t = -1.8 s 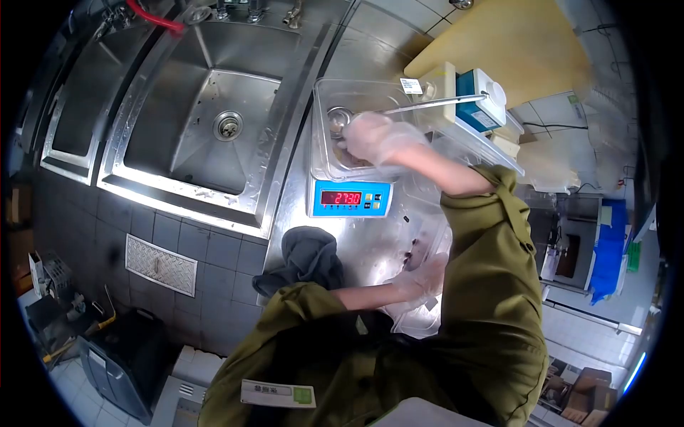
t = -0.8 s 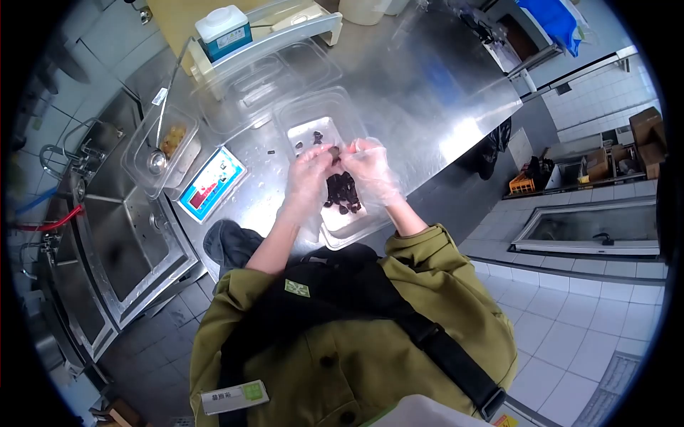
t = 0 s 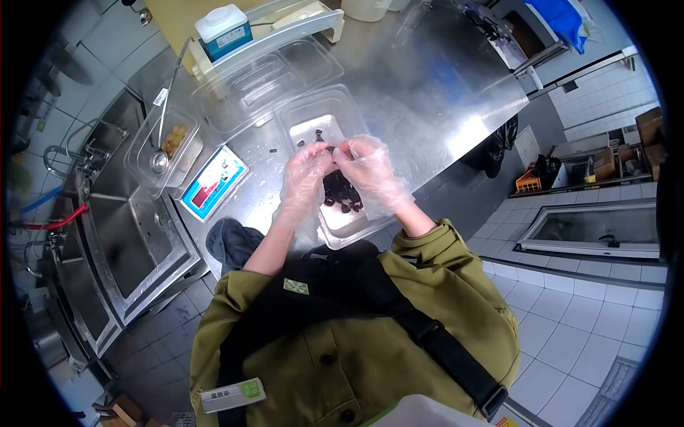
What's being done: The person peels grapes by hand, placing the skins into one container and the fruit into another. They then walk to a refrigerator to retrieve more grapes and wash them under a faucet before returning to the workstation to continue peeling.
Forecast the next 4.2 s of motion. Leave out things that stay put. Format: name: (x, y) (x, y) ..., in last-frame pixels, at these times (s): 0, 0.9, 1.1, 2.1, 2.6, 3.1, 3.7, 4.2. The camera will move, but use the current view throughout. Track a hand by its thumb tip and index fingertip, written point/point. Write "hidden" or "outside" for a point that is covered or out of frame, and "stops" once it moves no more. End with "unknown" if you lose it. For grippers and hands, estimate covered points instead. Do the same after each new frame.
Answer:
single grape: (330, 151) (338, 159) (312, 150) (339, 165) (340, 164) (138, 145) (160, 164) (160, 164)
left hand: (329, 156)/(328, 146) (332, 159)/(335, 148) (319, 157)/(314, 133) (342, 166)/(349, 159) (341, 164)/(347, 153) (138, 155)/(147, 147) (329, 166)/(337, 161) (335, 167)/(338, 172)
right hand: (339, 152)/(342, 151) (344, 160)/(347, 162) (358, 153)/(356, 153) (348, 157)/(352, 158) (373, 153)/(367, 154) (369, 161)/(363, 160) (335, 167)/(338, 165) (341, 169)/(344, 165)

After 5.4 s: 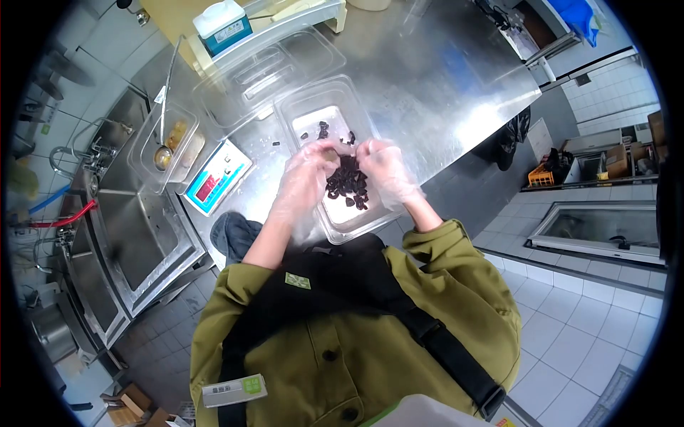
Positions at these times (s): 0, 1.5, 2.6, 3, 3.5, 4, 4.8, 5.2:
single grape: (330, 156) (339, 132) (132, 156) hidden hidden hidden hidden hidden
dark scrap of grape skin: hidden hidden hidden hidden (187, 166) (187, 166) (223, 103) hidden
left hand: (328, 156)/(335, 143) (331, 137)/(337, 130) (121, 151)/(124, 143) (113, 160)/(115, 147) (246, 173)/(245, 161) (183, 181)/(189, 173) (195, 179)/(211, 177) (341, 173)/(340, 150)
right hand: (357, 154)/(357, 153) (344, 130)/(348, 130) (339, 178)/(329, 150) (317, 160)/(321, 149) (293, 132)/(294, 133) (171, 154)/(174, 161) (204, 117)/(224, 111) (342, 159)/(339, 165)

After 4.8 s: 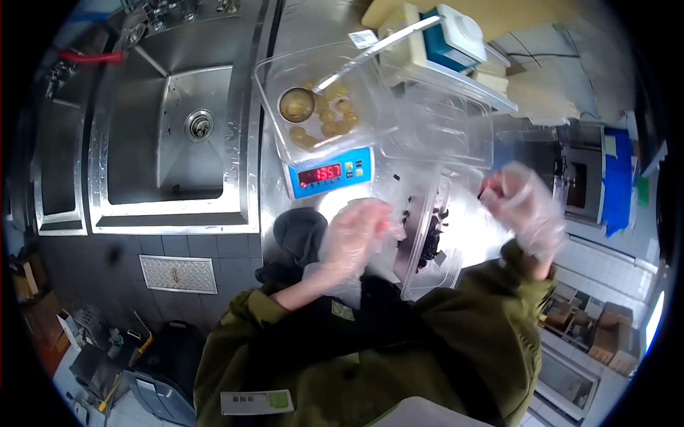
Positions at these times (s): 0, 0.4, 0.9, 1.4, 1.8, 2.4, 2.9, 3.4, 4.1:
steel refrigerator door: hidden hidden hidden hidden hidden (523, 182) (523, 182) (586, 244) (576, 262)
left hand: (379, 207)/(390, 213) (450, 259)/(457, 242) (524, 320)/(523, 319) (546, 296)/(542, 300) (563, 287)/(559, 285) (578, 264)/(578, 266) (586, 250)/(586, 250) (585, 238)/(585, 236) (571, 276)/(570, 276)
right hand: (472, 194)/(477, 198) (464, 256)/(449, 250) (534, 307)/(535, 292) (538, 312)/(539, 309) (558, 291)/(557, 289) (575, 277)/(574, 276) (577, 270)/(577, 270) (560, 276)/(560, 277) (572, 243)/(572, 244)

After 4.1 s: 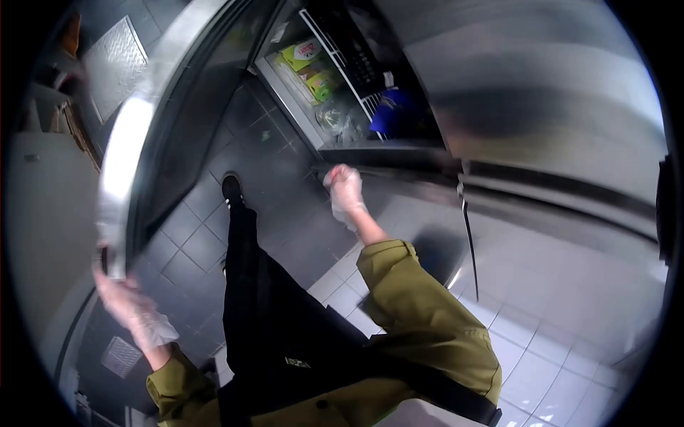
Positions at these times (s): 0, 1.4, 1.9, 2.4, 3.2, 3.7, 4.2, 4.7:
steel refrigerator door: (176, 133) (169, 65) (175, 59) (253, 53) stops
thin white plastic bag: hidden (381, 24) (383, 28) (370, 23) hidden hidden (376, 44) (366, 32)
handful of dark grapes: hidden hidden hidden hidden (367, 85) (381, 82) (384, 75) (382, 81)
left hand: (103, 265)/(102, 251) (88, 131)/(91, 135) (126, 110)/(124, 114) (254, 31)/(257, 31) (384, 13)/(382, 10) (382, 10)/(379, 7) (375, 9)/(373, 7) (371, 5)/(369, 2)
right hand: (335, 174)/(331, 178) (375, 35)/(382, 26) (369, 18)/(377, 10) (382, 9)/(385, 4) (372, 91)/(372, 88) (378, 85)/(380, 82) (387, 73)/(390, 67) (384, 81)/(386, 75)

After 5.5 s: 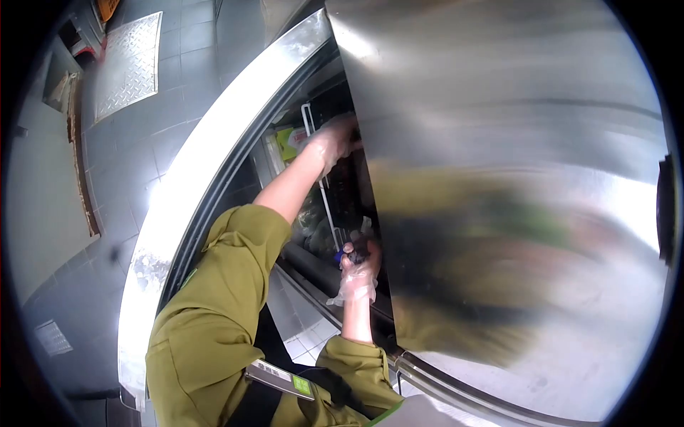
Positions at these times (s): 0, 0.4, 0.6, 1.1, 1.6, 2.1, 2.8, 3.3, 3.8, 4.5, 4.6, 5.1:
thin white plastic bag: (353, 139) (339, 159) (336, 154) (327, 161) (334, 164) (325, 156) (327, 162) (335, 158) (335, 161) (366, 187) hidden hidden
handful of dark grapes: (358, 251) (346, 209) (357, 190) (354, 195) (367, 186) (366, 191) (350, 190) (365, 185) (369, 191) (366, 243) (361, 258) outside
left hand: (363, 118)/(368, 116) (316, 141)/(333, 154) (304, 145)/(328, 157) (323, 183)/(312, 154) (317, 167)/(325, 162) (263, 143)/(267, 136) (319, 176)/(324, 157) (324, 160)/(330, 163) (322, 171)/(327, 168) (358, 185)/(356, 183) (339, 171)/(340, 170) unknown
right hand: (372, 244)/(358, 243) (352, 196)/(350, 185) (374, 180)/(350, 193) (370, 187)/(347, 183) (358, 177)/(352, 170) (378, 179)/(352, 169) (367, 176)/(345, 170) (385, 176)/(356, 174) (364, 177)/(353, 177) (352, 240)/(364, 229) (347, 257)/(360, 244) outside

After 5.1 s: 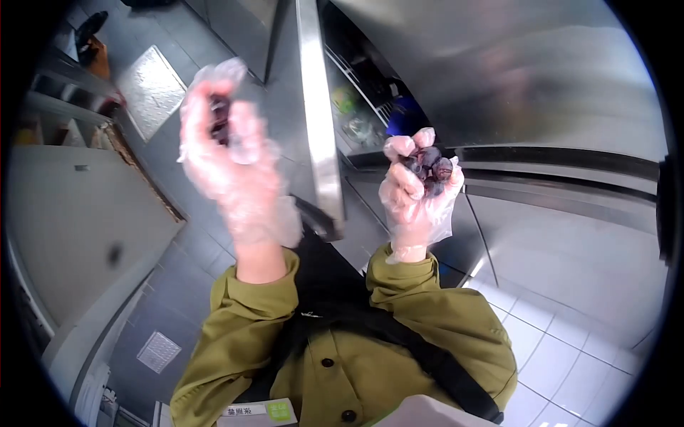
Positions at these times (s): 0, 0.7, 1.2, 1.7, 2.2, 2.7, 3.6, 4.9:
handful of dark grapes: (429, 169) outside hidden hidden hidden hidden hidden hidden
left hand: (210, 94)/(227, 94) outside unknown

